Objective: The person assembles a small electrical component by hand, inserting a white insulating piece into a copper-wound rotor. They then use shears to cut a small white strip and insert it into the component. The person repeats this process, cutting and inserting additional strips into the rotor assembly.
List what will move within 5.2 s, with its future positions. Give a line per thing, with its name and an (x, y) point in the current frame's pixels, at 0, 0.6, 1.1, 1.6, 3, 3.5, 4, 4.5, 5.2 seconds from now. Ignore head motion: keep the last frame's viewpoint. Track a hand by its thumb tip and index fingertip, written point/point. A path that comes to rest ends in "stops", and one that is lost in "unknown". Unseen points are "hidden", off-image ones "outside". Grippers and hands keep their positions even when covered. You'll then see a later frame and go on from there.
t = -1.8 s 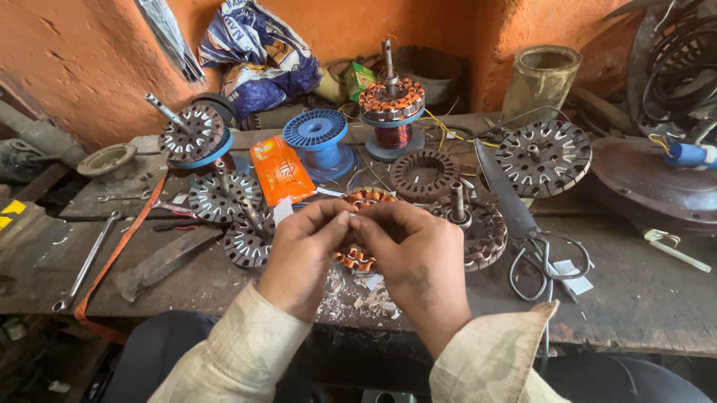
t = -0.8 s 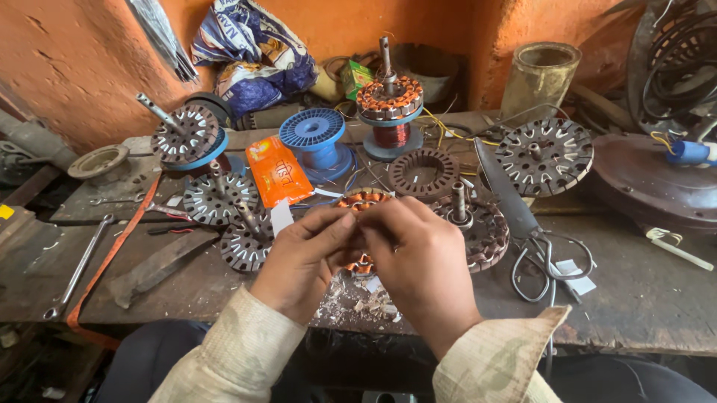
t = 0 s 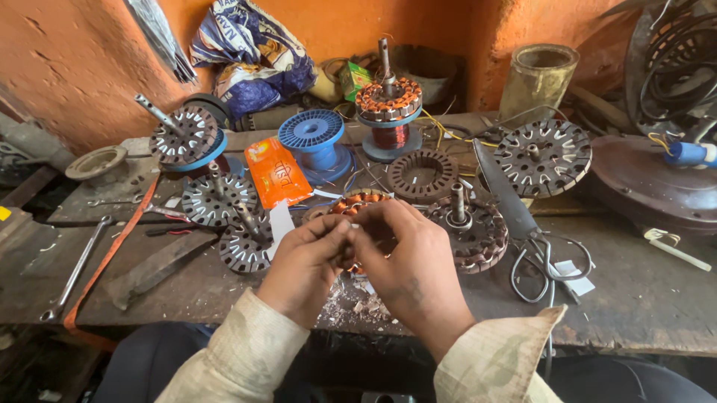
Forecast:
copper-wound rotor with shaft: (363, 232) (363, 232) (363, 249) (359, 255) (364, 251) (359, 251) (359, 253) (368, 256) (376, 248)
tiny folded white insulating piece: (355, 226) hidden hidden hidden (368, 231) (369, 230) (370, 229) (370, 228) hidden
left hand: (341, 230)/(353, 227) (353, 207)/(338, 183) (363, 233)/(350, 213) (368, 241)/(353, 229) (369, 243)/(351, 232) (367, 243)/(354, 233) (367, 243)/(359, 239) (363, 240)/(351, 229) (364, 231)/(344, 215)
right hand: (357, 234)/(363, 223) (374, 199)/(382, 190) (370, 227)/(377, 214) (389, 223)/(389, 213) (380, 238)/(379, 232) (372, 234)/(371, 228) (375, 241)/(367, 230) (380, 236)/(381, 217) (382, 227)/(389, 209)

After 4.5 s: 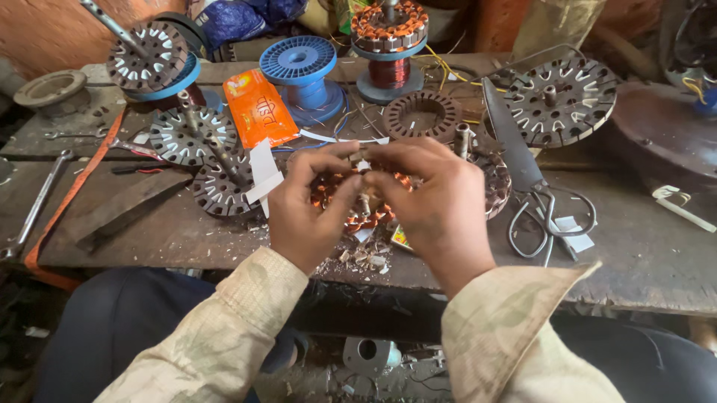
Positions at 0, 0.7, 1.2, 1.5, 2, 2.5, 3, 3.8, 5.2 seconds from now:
copper-wound rotor with shaft: (358, 196) (366, 188) (367, 180) (365, 189) (375, 211) (380, 209) (373, 209) stops
left hand: (354, 181)/(340, 167) (355, 170)/(333, 150) (355, 172)/(333, 152) (351, 202)/(346, 163) (375, 235)/(367, 199) (377, 222)/(370, 190) (372, 221)/(367, 188) (373, 218)/(371, 186) (367, 213)/(364, 182)
right hand: (374, 175)/(376, 152) (377, 165)/(386, 144) (379, 160)/(386, 148) (373, 189)/(379, 170) (396, 217)/(400, 191) (400, 213)/(403, 182) (393, 213)/(397, 195) (393, 198)/(394, 188) (388, 197)/(393, 187)

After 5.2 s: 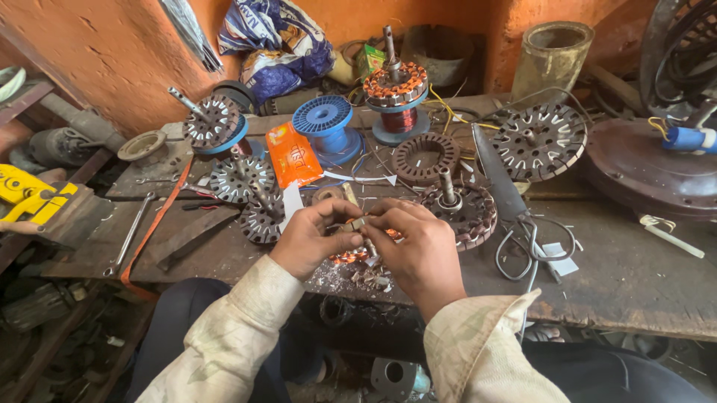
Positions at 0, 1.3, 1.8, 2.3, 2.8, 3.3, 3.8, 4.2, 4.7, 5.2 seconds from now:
left hand: (359, 241)/(360, 217) (358, 238)/(359, 213) (350, 219)/(351, 193) (341, 211)/(343, 194) (349, 238)/(349, 190) (351, 233)/(343, 184) (351, 246)/(345, 194) (357, 228)/(341, 171) (352, 216)/(332, 185) (353, 211)/(333, 200)
right hand: (368, 229)/(373, 222) (368, 224)/(375, 218) (377, 218)/(382, 191) (369, 207)/(374, 189) (362, 231)/(366, 204) (358, 226)/(352, 205) (369, 226)/(361, 199) (374, 226)/(385, 203) stops

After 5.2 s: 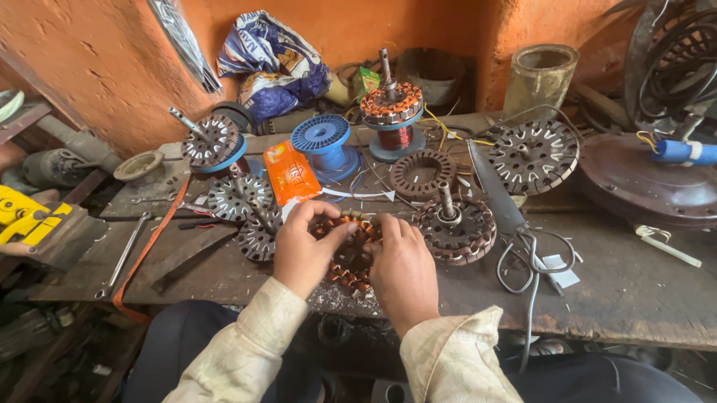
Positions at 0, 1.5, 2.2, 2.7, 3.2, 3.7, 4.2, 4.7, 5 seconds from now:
left hand: (351, 227)/(331, 216) (344, 231)/(331, 220) (341, 221)/(337, 214) (341, 221)/(341, 210) (345, 222)/(343, 209) (343, 223)/(334, 209) (345, 225)/(337, 214) (345, 226)/(338, 211) (293, 219)/(284, 207)
right hand: (371, 245)/(382, 217) (369, 245)/(376, 217) (360, 235)/(353, 205) (360, 222)/(357, 202) (359, 229)/(353, 211) (361, 227)/(366, 213) (361, 229)/(358, 214) (361, 227)/(359, 206) (501, 223)/(514, 198)

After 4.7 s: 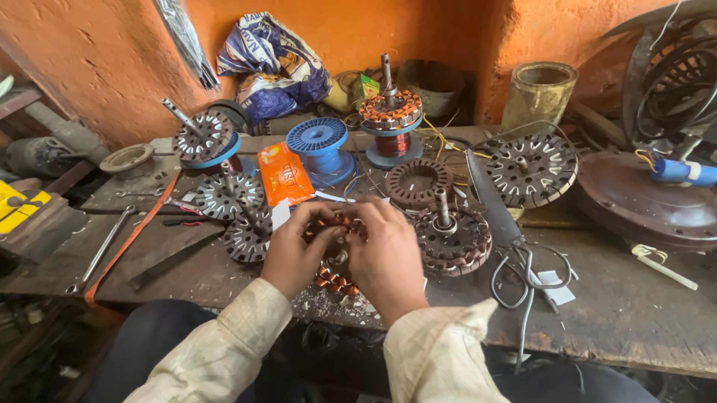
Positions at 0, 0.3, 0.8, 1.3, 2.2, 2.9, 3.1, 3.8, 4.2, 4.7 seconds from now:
large metal shears: (513, 241) (513, 241) (515, 241) (520, 231) (304, 310) (286, 312) (265, 324) (275, 316) (282, 312) (284, 314)
short white insulating strip: hidden (282, 235) (286, 239) (254, 205) (248, 184) (255, 185) (253, 187) (272, 215) (278, 216) (278, 224)
left hand: (337, 230)/(331, 215) (285, 221)/(276, 208) (280, 256)/(275, 237) (247, 216)/(249, 211) (234, 207)/(229, 199) (238, 202)/(236, 194) (229, 202)/(231, 193) (242, 224)/(249, 218) (249, 224)/(256, 216) (255, 231)/(257, 224)
right hand: (354, 232)/(353, 210) (497, 236)/(511, 211) (527, 267)/(549, 258) (524, 260)/(568, 239) (284, 317)/(311, 288) (266, 324)/(304, 288) (247, 337)/(276, 308) (255, 336)/(271, 298) (263, 334)/(280, 296) (274, 332)/(280, 296)

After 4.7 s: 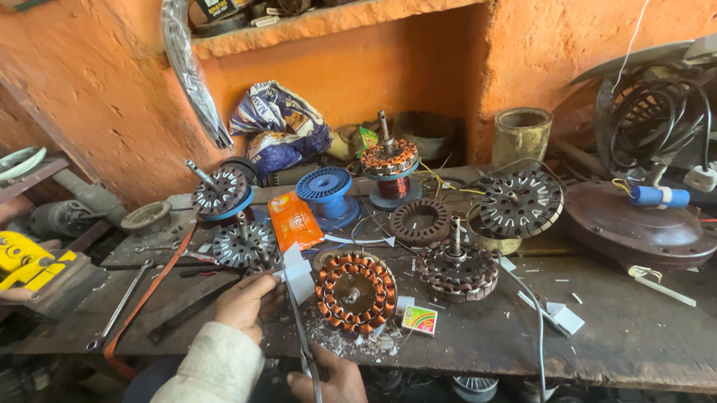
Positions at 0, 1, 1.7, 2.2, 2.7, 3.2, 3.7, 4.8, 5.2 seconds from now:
large metal shears: (307, 356) (311, 358) (310, 357) (314, 357) (337, 348) (322, 352) (321, 353) (558, 318) (566, 316)
short white insulating strip: (292, 271) (277, 260) (277, 265) (278, 261) (270, 251) (286, 258) (286, 258) (312, 274) (316, 278)
left hand: (271, 279)/(272, 272) (269, 265)/(272, 256) (270, 269)/(272, 264) (270, 268)/(271, 260) (270, 259)/(263, 243) (278, 263)/(279, 253) (278, 264)/(280, 254) (310, 276)/(310, 272) (307, 282)/(310, 276)
right hand: (295, 378)/(298, 342) (295, 385)/(307, 347) (298, 386)/(302, 351) (300, 383)/(307, 345) (313, 367)/(337, 328) (306, 378)/(315, 342) (304, 380)/(308, 342) (552, 336)/(573, 326) (569, 343)/(574, 337)

